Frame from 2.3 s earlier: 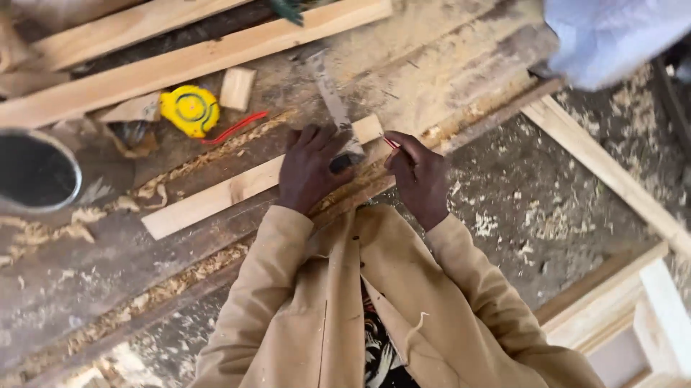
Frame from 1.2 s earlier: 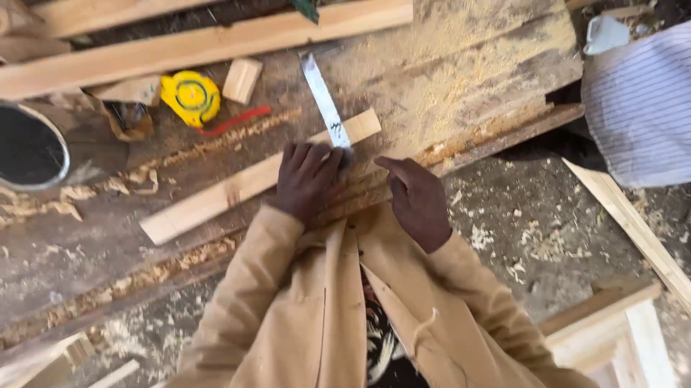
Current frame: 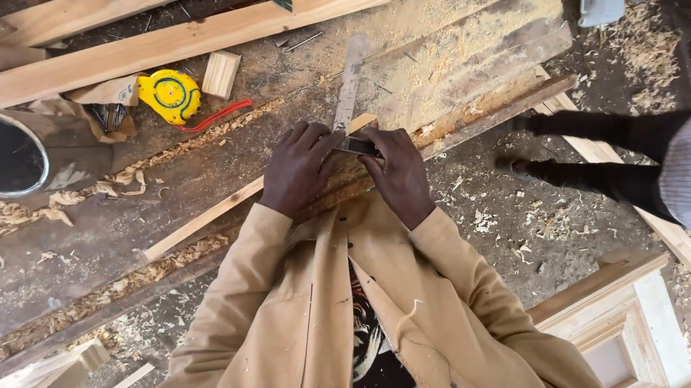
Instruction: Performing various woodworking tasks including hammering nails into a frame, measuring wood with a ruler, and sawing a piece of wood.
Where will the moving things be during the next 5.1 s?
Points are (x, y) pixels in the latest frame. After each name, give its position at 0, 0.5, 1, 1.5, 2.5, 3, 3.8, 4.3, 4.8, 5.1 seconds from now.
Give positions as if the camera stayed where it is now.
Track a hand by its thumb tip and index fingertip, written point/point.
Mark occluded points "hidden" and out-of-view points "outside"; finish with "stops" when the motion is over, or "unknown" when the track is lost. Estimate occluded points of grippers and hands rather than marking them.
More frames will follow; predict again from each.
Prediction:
short pale wooden strip: (253, 189) (257, 185) (259, 184) (258, 183) (258, 183) (237, 188) (249, 190) (262, 167) (410, 96) (414, 91)
metal try square with black handle: (348, 108) (353, 104) (354, 101) (355, 98) (355, 95) (336, 72) (237, 63) stops
red pencil: hidden (392, 125) (362, 132) (361, 131) (364, 122) (350, 90) hidden hidden (255, 70) (255, 70)
hand saw with wooden handle: hidden hidden hidden hidden hidden outside outside outside (547, 97) (465, 170)
left hand: (339, 153)/(343, 136) (338, 147)/(344, 135) (335, 148)/(341, 137) (336, 144)/(342, 136) (337, 143)/(342, 136) (315, 160)/(304, 135) (319, 158)/(314, 140) (350, 135)/(355, 108) (393, 109)/(399, 90) (385, 105)/(422, 75)
right hand: (359, 154)/(360, 131) (398, 131)/(388, 111) (378, 129)/(364, 122) (379, 126)/(363, 126) (380, 114)/(366, 113) (357, 97)/(339, 78) outside outside (501, 173)/(543, 145) (410, 273)/(436, 251)

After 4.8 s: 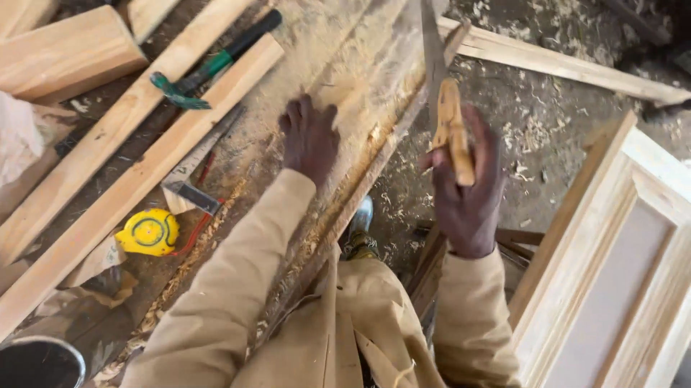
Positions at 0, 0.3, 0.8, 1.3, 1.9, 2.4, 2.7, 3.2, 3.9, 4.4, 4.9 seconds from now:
hand saw with wooden handle: (438, 75) (411, 166) (378, 208) (370, 230) (366, 170) (354, 191) (366, 206) (374, 207) (367, 276) (370, 277) (378, 271)
left hand: (334, 134)/(330, 117) (326, 135)/(340, 95) (337, 130)/(355, 99) (329, 128)/(354, 98) (324, 139)/(317, 108) (324, 139)/(321, 113) stops
right hand: (442, 149)/(460, 110) (422, 267)/(432, 236) (396, 292)/(399, 258) (395, 303)/(394, 275) (390, 234)/(387, 212) (381, 253)/(380, 243) (385, 285)/(396, 258) (379, 269)/(388, 242) (383, 358)/(391, 330) (379, 354)/(389, 326) (384, 350)/(392, 325)

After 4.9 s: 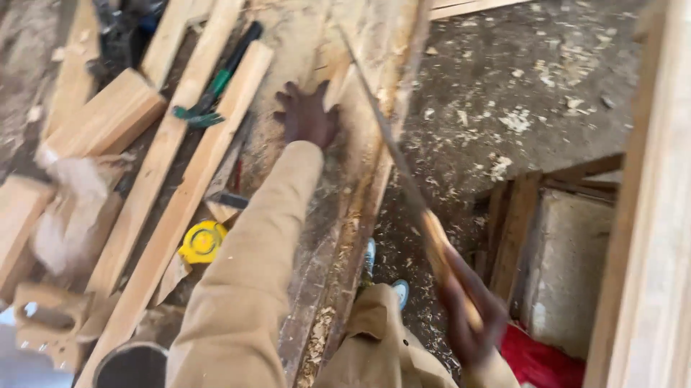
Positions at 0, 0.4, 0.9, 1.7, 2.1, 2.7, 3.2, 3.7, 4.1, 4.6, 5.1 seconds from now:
hand saw with wooden handle: (406, 178) (374, 74) (363, 62) (399, 190) (384, 139) (399, 175) (392, 157) (389, 146) (383, 116) (392, 116) (404, 142)
right hand: (451, 279)/(452, 252) (392, 135)/(392, 109) (386, 121)/(385, 94) (448, 293)/(449, 262) (420, 224)/(422, 194) (438, 273)/(443, 243) (429, 254)/(432, 225) (422, 230)/(421, 204) (402, 168)/(401, 148) (409, 176)/(410, 154) (421, 209)/(422, 190)

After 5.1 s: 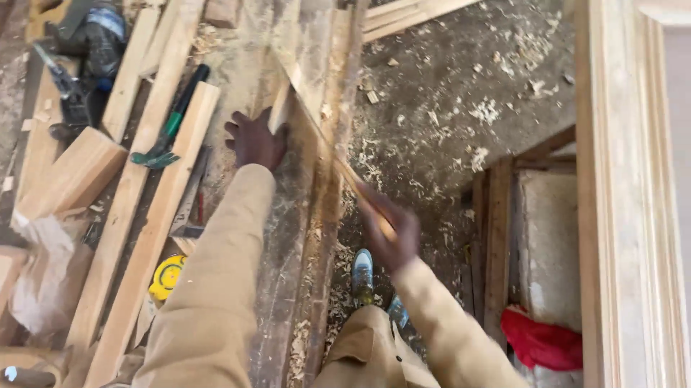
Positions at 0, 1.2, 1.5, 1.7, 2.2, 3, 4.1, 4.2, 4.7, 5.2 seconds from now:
short pale wooden strip: (279, 108) (263, 191) (281, 181) (299, 179) (286, 106) (281, 106) stops
hand saw with wooden handle: (328, 145) (410, 196) (403, 200) (400, 200) (371, 176) (337, 166) (308, 109) (311, 115) (288, 91) (320, 153)
left hand: (286, 125)/(269, 113) (301, 215)/(312, 213) (283, 147)/(241, 128) (296, 148)/(270, 138) (292, 129)/(278, 113) (277, 123)/(280, 82) (279, 122)/(281, 78) (278, 120)/(283, 78) (277, 123)/(283, 80) (279, 122)/(276, 96)
right hand: (358, 204)/(354, 185) (427, 262)/(431, 238) (420, 266)/(426, 239) (418, 267)/(424, 239) (406, 261)/(413, 230) (403, 241)/(396, 214) (369, 153)/(353, 146) (371, 167)/(360, 149) (335, 135)/(326, 118) (378, 226)/(372, 202)

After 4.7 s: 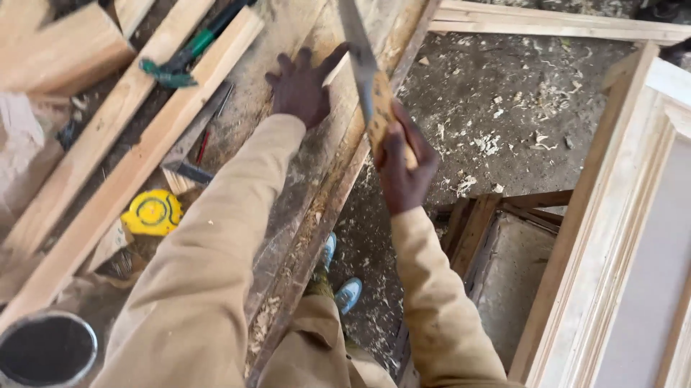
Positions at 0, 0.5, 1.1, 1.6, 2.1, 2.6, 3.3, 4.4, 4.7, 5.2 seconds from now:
hand saw with wooden handle: (365, 65) (374, 142) (374, 145) (379, 149) (384, 146) (372, 160) (365, 161) (380, 161) (380, 119) (383, 83)
left hand: (321, 86)/(347, 44) (321, 85)/(328, 56) (321, 84)/(327, 53) (314, 82)/(329, 59) (324, 79)/(331, 51) (325, 86)/(328, 57) (322, 87)/(325, 58) (324, 83)/(323, 54) (322, 81)/(324, 59) (328, 86)/(331, 60)
right hand: (394, 129)/(390, 108) (409, 238)/(409, 213) (406, 235)/(405, 210) (408, 252)/(411, 228) (405, 243)/(412, 218) (392, 256)/(400, 231) (391, 255)/(399, 235) (413, 249)/(420, 225) (389, 182)/(397, 158) (392, 133)/(394, 106)

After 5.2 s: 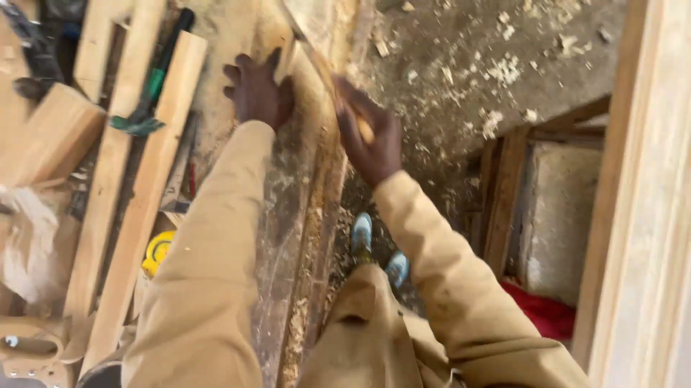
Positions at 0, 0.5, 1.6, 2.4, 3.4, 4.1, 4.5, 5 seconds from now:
short pale wooden strip: (285, 63) (288, 68) (281, 64) (280, 65) (282, 63) (225, 179) (188, 316) outside
hand saw with wooden handle: (313, 59) (319, 72) (303, 65) (363, 180) (305, 44) (228, 12) (130, 18) hidden
left hand: (284, 78)/(279, 50) (286, 83)/(278, 56) (281, 79)/(273, 54) (283, 83)/(275, 57) (285, 80)/(272, 56) (223, 188)/(221, 174) (188, 320)/(211, 303) outside
right hand: (339, 110)/(338, 79) (338, 109)/(336, 81) (328, 115)/(328, 83) (410, 266)/(411, 236) (334, 107)/(329, 80) (257, 115)/(239, 105) (176, 196)/(173, 193) (189, 225)/(196, 199)

